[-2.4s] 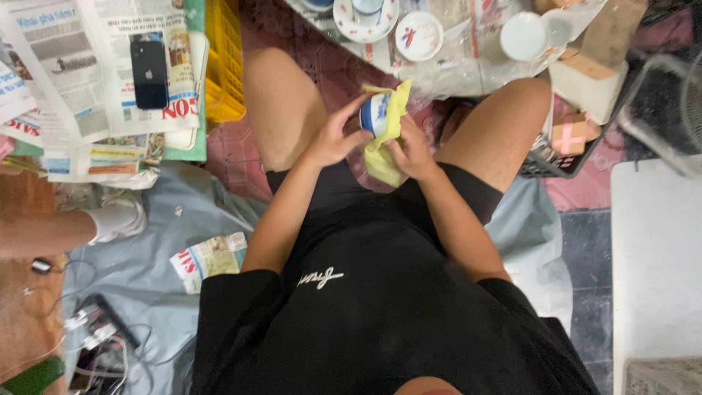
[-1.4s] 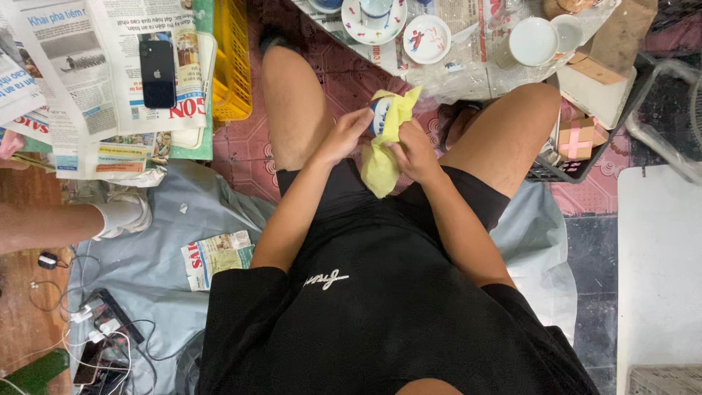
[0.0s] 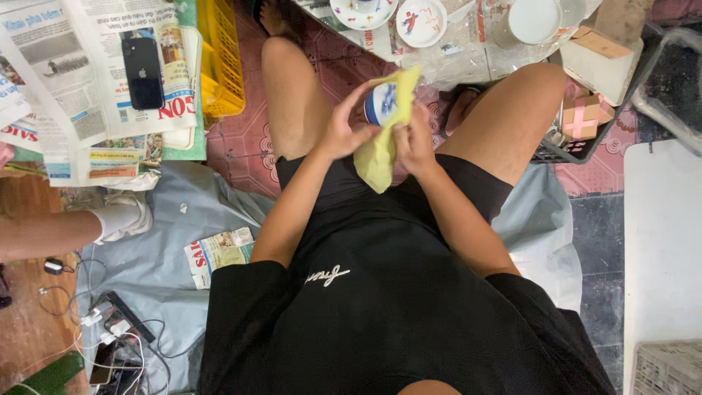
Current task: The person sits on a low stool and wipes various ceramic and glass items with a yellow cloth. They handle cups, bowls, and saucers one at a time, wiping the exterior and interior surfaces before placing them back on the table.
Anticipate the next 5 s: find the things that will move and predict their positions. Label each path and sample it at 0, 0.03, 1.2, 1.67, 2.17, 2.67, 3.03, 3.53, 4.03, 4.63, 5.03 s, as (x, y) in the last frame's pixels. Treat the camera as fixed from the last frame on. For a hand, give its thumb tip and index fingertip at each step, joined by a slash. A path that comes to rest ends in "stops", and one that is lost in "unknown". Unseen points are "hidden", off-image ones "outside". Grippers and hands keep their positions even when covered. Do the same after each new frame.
yellow cloth: (386, 137) (390, 132) (371, 49) (389, 132) (406, 182) (405, 148) (435, 152) (435, 147) (429, 145) (363, 138) (381, 144)
blue and white ceramic cup: (382, 104) (383, 105) hidden (421, 74) (441, 122) (438, 16) (431, 23) (424, 14) stops
small clear stemmed glass: hidden hidden hidden hidden hidden hidden hidden hidden hidden (350, 112) (362, 103)
left hand: (378, 130)/(371, 84) (381, 131)/(373, 84) (413, 125)/(397, 67) (437, 109)/(412, 53) (435, 152)/(453, 98) (429, 56)/(426, 4) (415, 56)/(413, 15) (459, 46)/(467, 4) unknown
right hand: (397, 122)/(395, 102) (398, 120)/(399, 97) (387, 127)/(410, 67) (441, 112)/(416, 93) (446, 130)/(418, 116) (470, 145)/(443, 130) (489, 142)/(461, 124) (487, 136)/(458, 121) (477, 130)/(450, 117) (371, 125)/(369, 97) (385, 124)/(384, 112)

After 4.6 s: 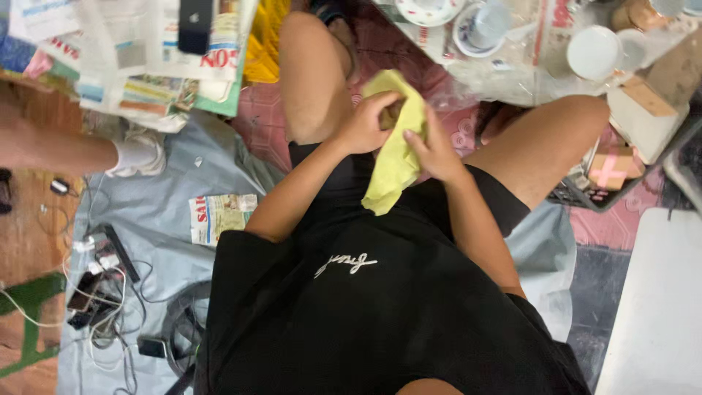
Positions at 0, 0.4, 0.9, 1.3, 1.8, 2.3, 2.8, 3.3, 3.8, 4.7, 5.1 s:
yellow cloth: (397, 143) (413, 153) (428, 128) (438, 128) (429, 131) (421, 135) (405, 150) (431, 126) (428, 130) (437, 132) (434, 131)
small clear stemmed glass: (391, 114) (406, 108) (410, 117) (412, 115) (409, 120) (402, 112) (402, 111) (413, 111) (411, 116) stops
left hand: (407, 128)/(407, 97) (415, 119)/(417, 91) (413, 120)/(404, 119) (416, 132)/(421, 100) (407, 115)/(413, 116) (403, 125)/(416, 96) (404, 123)/(414, 95) (414, 127)/(420, 102) (418, 130)/(430, 100) (416, 137)/(420, 109) (417, 130)/(421, 116)
right hand: (409, 132)/(414, 102) (422, 133)/(424, 121) (442, 121)/(443, 114) (460, 110)/(446, 111) (448, 122)/(445, 114) (438, 114)/(431, 113) (417, 136)/(422, 111) (439, 117)/(439, 113) (466, 104)/(448, 102) (466, 108)/(458, 107) (468, 111)/(461, 105)

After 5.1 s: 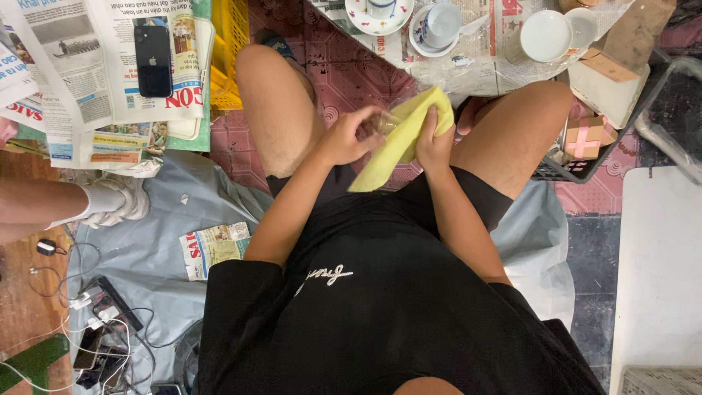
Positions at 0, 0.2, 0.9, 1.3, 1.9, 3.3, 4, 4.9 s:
yellow cloth: (404, 134) (398, 136) (415, 138) (401, 141) (403, 141) (423, 140) (417, 163) (420, 128)
small clear stemmed glass: (383, 123) (377, 131) (387, 128) (378, 131) (384, 130) (403, 123) (459, 3) hidden
left hand: (386, 136)/(388, 121) (379, 125)/(381, 136) (395, 146)/(395, 115) (379, 133)/(382, 128) (388, 144)/(392, 116) (401, 119)/(406, 109) (452, 6)/outside (449, 45)/outside
right hand: (430, 110)/(423, 105) (417, 124)/(412, 118) (439, 113)/(428, 110) (428, 124)/(422, 117) (428, 112)/(419, 109) (467, 137)/(454, 116) (440, 142)/(435, 136) (450, 125)/(445, 120)

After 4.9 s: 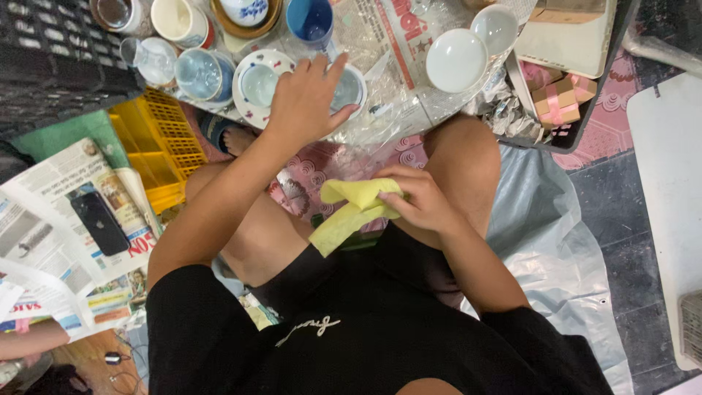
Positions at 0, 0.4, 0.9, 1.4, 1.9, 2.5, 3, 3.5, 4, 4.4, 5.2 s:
yellow cloth: (353, 207) (373, 158) (373, 166) (362, 157) (310, 95) (326, 79) (330, 103) (365, 90) (366, 98) (335, 105) (339, 122)
slim clear glass: hidden hidden outside (324, 152) (277, 75) (299, 97) (296, 106) (332, 108) (325, 112) (309, 125) (309, 120)
left hand: (353, 103)/(345, 55) outside outside (331, 162)/(337, 129) (283, 92)/(274, 48) (300, 115)/(277, 74) (302, 103)/(302, 78) (332, 130)/(316, 85) (326, 136)/(304, 88) (313, 121)/(305, 108) (315, 128)/(299, 93)
right hand: (383, 193)/(377, 187) (406, 161)/(394, 153) (409, 158)/(393, 149) (403, 146)/(374, 149) (327, 102)/(324, 63) (352, 72)/(342, 66) (354, 108)/(344, 103) (383, 77)/(380, 83) (384, 81)/(372, 81) (361, 104)/(359, 99) (339, 120)/(335, 92)

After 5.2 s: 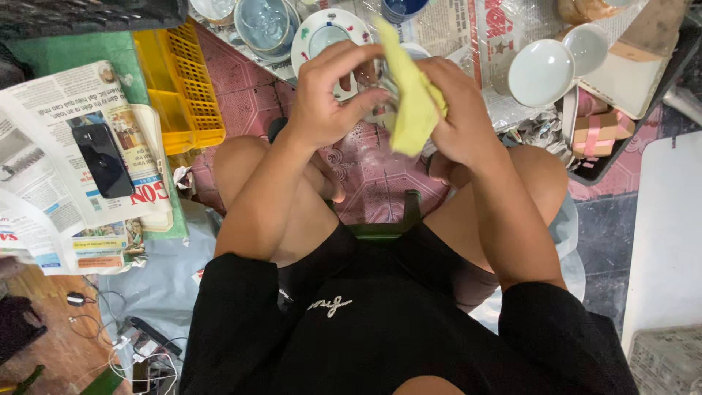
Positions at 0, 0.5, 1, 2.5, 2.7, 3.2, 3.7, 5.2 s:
yellow cloth: (411, 99) (360, 128) (392, 76) (427, 68) (474, 63) (397, 113) (379, 117) (405, 118)
slim clear glass: (382, 88) (355, 85) (350, 52) (393, 67) (424, 57) (366, 87) (323, 114) (346, 21)
left hand: (391, 99)/(382, 55) (376, 99)/(361, 61) (354, 92)/(345, 35) (398, 102)/(395, 53) (444, 85)/(432, 29) (358, 82)/(348, 74) (348, 127)/(329, 88) (331, 6)/outside
right hand: (412, 96)/(417, 65) (369, 120)/(366, 85) (407, 63)/(373, 50) (456, 46)/(438, 40) (490, 63)/(488, 32) (412, 119)/(413, 77) (394, 100)/(392, 90) (423, 116)/(418, 99)

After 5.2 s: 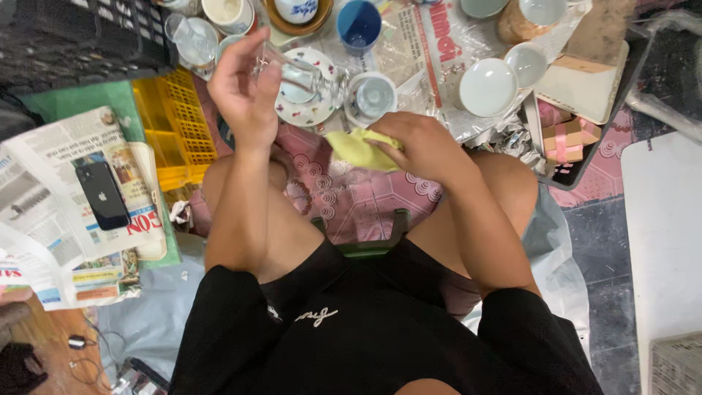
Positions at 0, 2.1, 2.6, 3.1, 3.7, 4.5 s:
yellow cloth: (363, 148) (406, 85) (375, 112) (499, 149) (566, 326) (328, 240)
slim clear glass: (298, 75) (376, 28) (376, 28) (376, 28) (376, 28) hidden
clear tumbler with red print: hidden hidden (331, 154) (377, 166) (587, 294) (298, 245)
right hand: (378, 145)/(372, 131) (449, 62)/(425, 62) (397, 82)/(389, 83) (552, 159)/(552, 142) (518, 319)/(612, 335) (344, 262)/(331, 210)

